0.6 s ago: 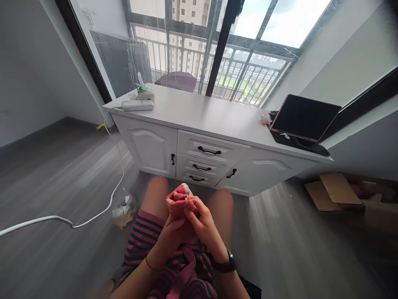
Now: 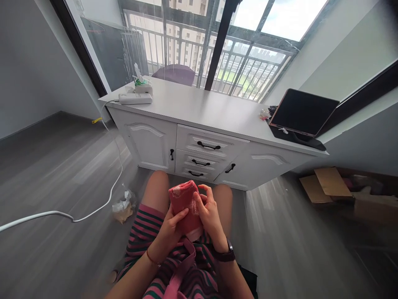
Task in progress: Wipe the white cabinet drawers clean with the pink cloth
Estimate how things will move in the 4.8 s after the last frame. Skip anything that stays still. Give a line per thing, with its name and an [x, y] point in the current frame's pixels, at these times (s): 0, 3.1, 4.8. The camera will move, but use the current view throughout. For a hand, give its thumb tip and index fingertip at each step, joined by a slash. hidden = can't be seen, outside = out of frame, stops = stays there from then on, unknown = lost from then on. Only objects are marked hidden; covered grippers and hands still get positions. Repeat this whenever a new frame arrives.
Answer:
pink cloth: [186, 208] [215, 184] hidden
white drawer with black handle: [201, 163] [201, 188] hidden
left hand: [188, 208]/[184, 193] [212, 186]/[216, 183] unknown

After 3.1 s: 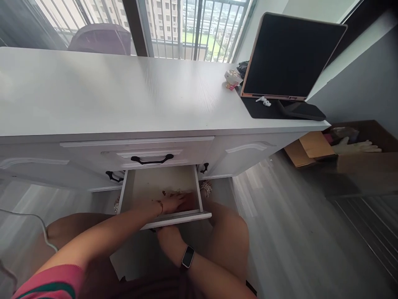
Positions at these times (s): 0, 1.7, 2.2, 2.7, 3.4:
pink cloth: [186, 202] hidden hidden hidden [71, 245]
white drawer with black handle: [163, 223] hidden [160, 225] [162, 224] [155, 231]

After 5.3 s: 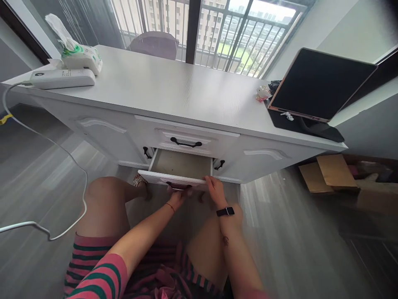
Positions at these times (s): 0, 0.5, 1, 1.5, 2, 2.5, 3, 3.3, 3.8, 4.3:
pink cloth: [179, 188] [179, 185] [180, 183] [142, 179] [116, 191] [135, 213] [138, 233] [141, 246] [144, 249] [135, 273]
white drawer with black handle: [175, 182] [176, 184] [175, 181] [176, 183] [177, 181] [181, 165] [181, 159] stops
right hand: [207, 176]/[201, 180] [204, 178]/[201, 182] [204, 177]/[201, 181] [195, 179]/[195, 179] [178, 189]/[177, 182] [181, 166]/[179, 166] [176, 162]/[176, 157] [167, 193]/[166, 189] [153, 274]/[170, 233] [159, 275]/[164, 263]

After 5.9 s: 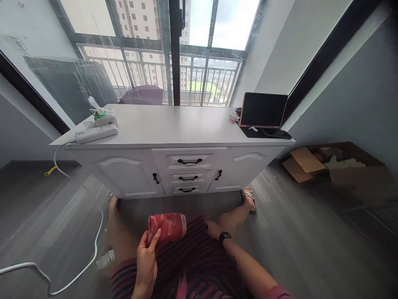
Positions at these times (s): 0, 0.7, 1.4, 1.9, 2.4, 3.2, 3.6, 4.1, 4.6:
pink cloth: [167, 228] [165, 248] [171, 250] [180, 256] [199, 168] [219, 181] [214, 179] [209, 159] [207, 155]
white drawer with black handle: [190, 159] [190, 161] [193, 185] [193, 197] stops
left hand: [160, 230]/[156, 227] [150, 237]/[158, 225] [172, 253]/[177, 242] [183, 268]/[183, 246] [202, 170]/[197, 159] [212, 190]/[221, 185] [214, 185]/[223, 185] [205, 162]/[213, 160] [203, 161]/[207, 155]
right hand: [205, 216]/[205, 214] [189, 168]/[190, 165] [192, 194]/[193, 191] [193, 206]/[191, 202] [194, 206]/[192, 200] [194, 207]/[192, 202] stops

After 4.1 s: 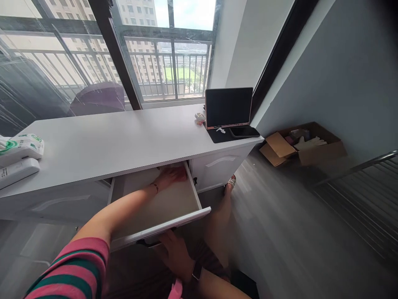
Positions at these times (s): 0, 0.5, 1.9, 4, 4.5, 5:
pink cloth: [178, 173] [175, 170] [147, 175] hidden [116, 245] [192, 217]
white drawer with black handle: [157, 233] [156, 233] [156, 232] [148, 243] [146, 244] [146, 251]
left hand: [174, 178]/[183, 173] [170, 178]/[176, 169] [142, 179]/[151, 171] unknown
right hand: [156, 249]/[156, 243] [156, 249]/[156, 242] [156, 249]/[154, 241] [196, 221]/[193, 214] [199, 221]/[194, 212] [210, 219]/[195, 213]

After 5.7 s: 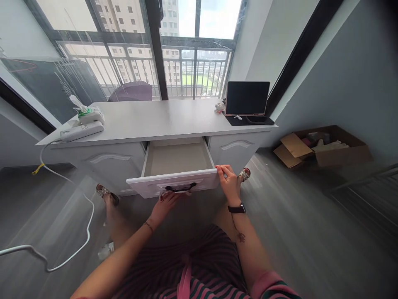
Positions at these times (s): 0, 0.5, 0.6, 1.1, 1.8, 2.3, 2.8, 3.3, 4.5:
pink cloth: [175, 194] [136, 190] [143, 188] [187, 184] [189, 185] [149, 194] [174, 203] [163, 221] [166, 216]
white drawer with black handle: [178, 184] [176, 182] [177, 182] [175, 182] [173, 183] [176, 181] [177, 179] [175, 162] [174, 150]
left hand: [168, 203]/[182, 196] [130, 201]/[147, 192] [137, 200]/[152, 190] [181, 196]/[194, 184] [180, 196]/[192, 183] [146, 208]/[151, 192] [182, 203]/[186, 188] [128, 173]/[133, 170] [168, 222]/[164, 213]
right hand: [220, 167]/[214, 167] [220, 167]/[214, 167] [220, 167]/[214, 167] [220, 166]/[214, 167] [219, 168]/[214, 168] [217, 174]/[216, 168] [179, 192]/[175, 189] [177, 169]/[174, 169] [171, 216]/[171, 209]

